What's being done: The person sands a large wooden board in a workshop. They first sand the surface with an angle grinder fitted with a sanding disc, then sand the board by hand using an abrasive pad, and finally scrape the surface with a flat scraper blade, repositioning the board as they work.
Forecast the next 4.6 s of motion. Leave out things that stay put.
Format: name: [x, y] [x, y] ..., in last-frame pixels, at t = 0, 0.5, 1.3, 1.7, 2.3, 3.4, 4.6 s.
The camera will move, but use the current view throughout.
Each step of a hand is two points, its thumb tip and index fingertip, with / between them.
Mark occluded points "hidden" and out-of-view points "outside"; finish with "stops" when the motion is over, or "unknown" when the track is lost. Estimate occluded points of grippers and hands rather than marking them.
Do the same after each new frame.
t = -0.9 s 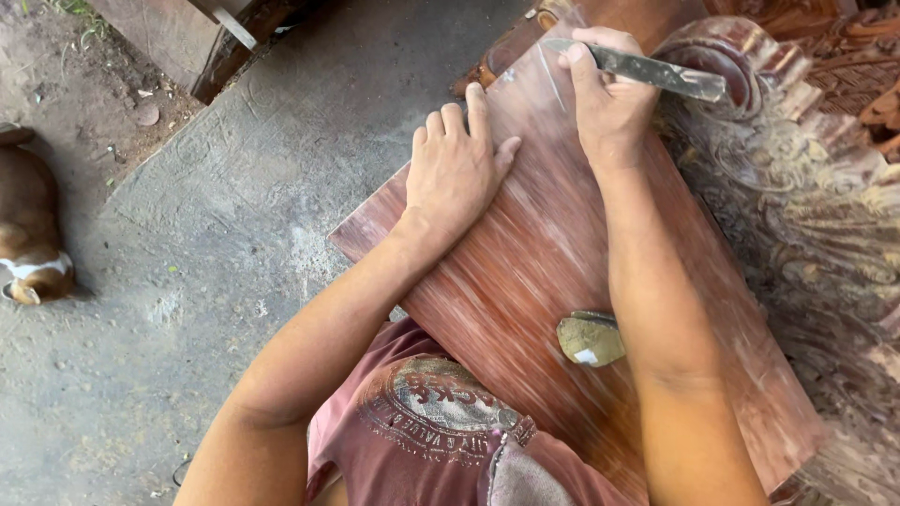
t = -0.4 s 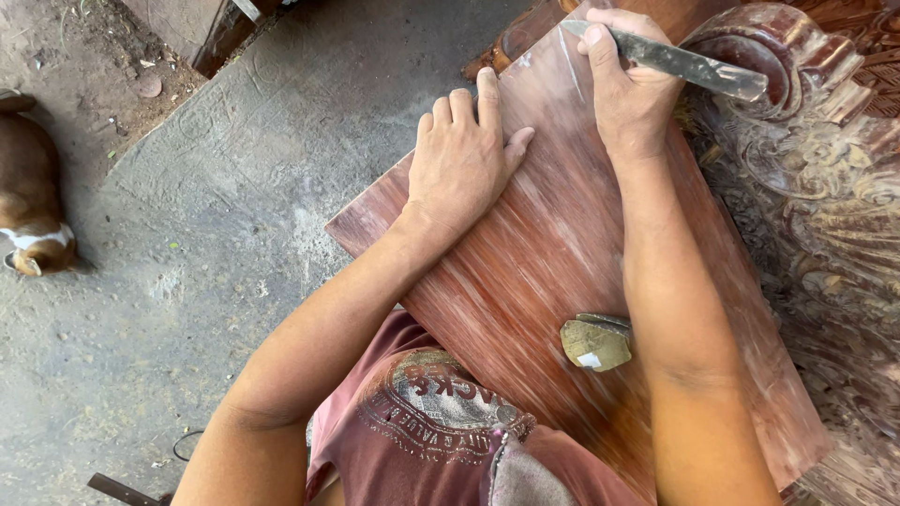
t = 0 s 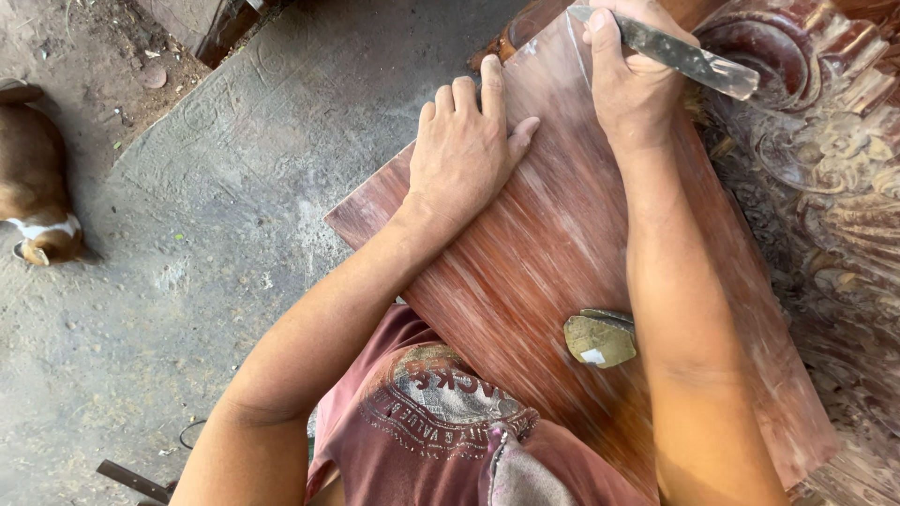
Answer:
flat metal scraper blade: [665, 51] [664, 25] [667, 56] [676, 69] [690, 106] [691, 132] [660, 43]
left hand: [533, 124]/[485, 57] [531, 121]/[485, 53] [532, 117]/[484, 50] [534, 117]/[486, 49] [529, 114]/[480, 47] [501, 45]/[452, 27] [535, 77]/[482, 67]
right hand: [601, 9]/[593, 12] [607, 13]/[598, 24] [611, 36]/[596, 34] [612, 47]/[598, 44] [618, 72]/[607, 65] [633, 92]/[641, 70] [601, 20]/[594, 5]

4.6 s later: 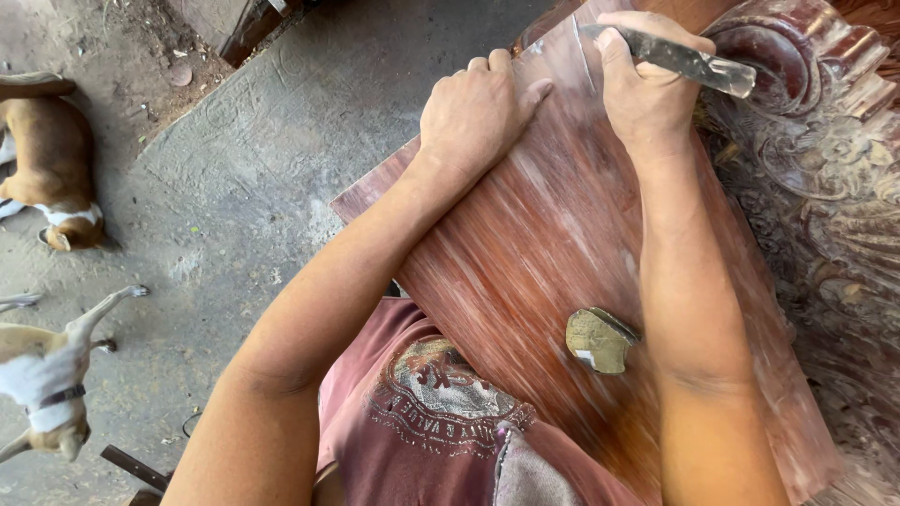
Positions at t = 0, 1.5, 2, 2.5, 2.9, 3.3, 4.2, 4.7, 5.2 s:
flat metal scraper blade: [668, 55] [766, 186] [702, 294] [727, 430] [667, 350] [615, 266] [638, 184] [518, 201] hidden
left hand: [545, 85]/[494, 74] [569, 159]/[581, 86] [541, 131]/[548, 52] outside [503, 102]/[470, 33] [496, 130]/[481, 66] [488, 183]/[491, 116] [485, 177]/[495, 109] [472, 219]/[451, 191]
right hand: [610, 31]/[604, 17] [686, 154]/[685, 143] [704, 262]/[714, 256] [751, 418]/[773, 411] [672, 351]/[671, 345] [598, 233]/[603, 207] [601, 160]/[594, 134] [538, 202]/[556, 171] [342, 505]/[364, 504]

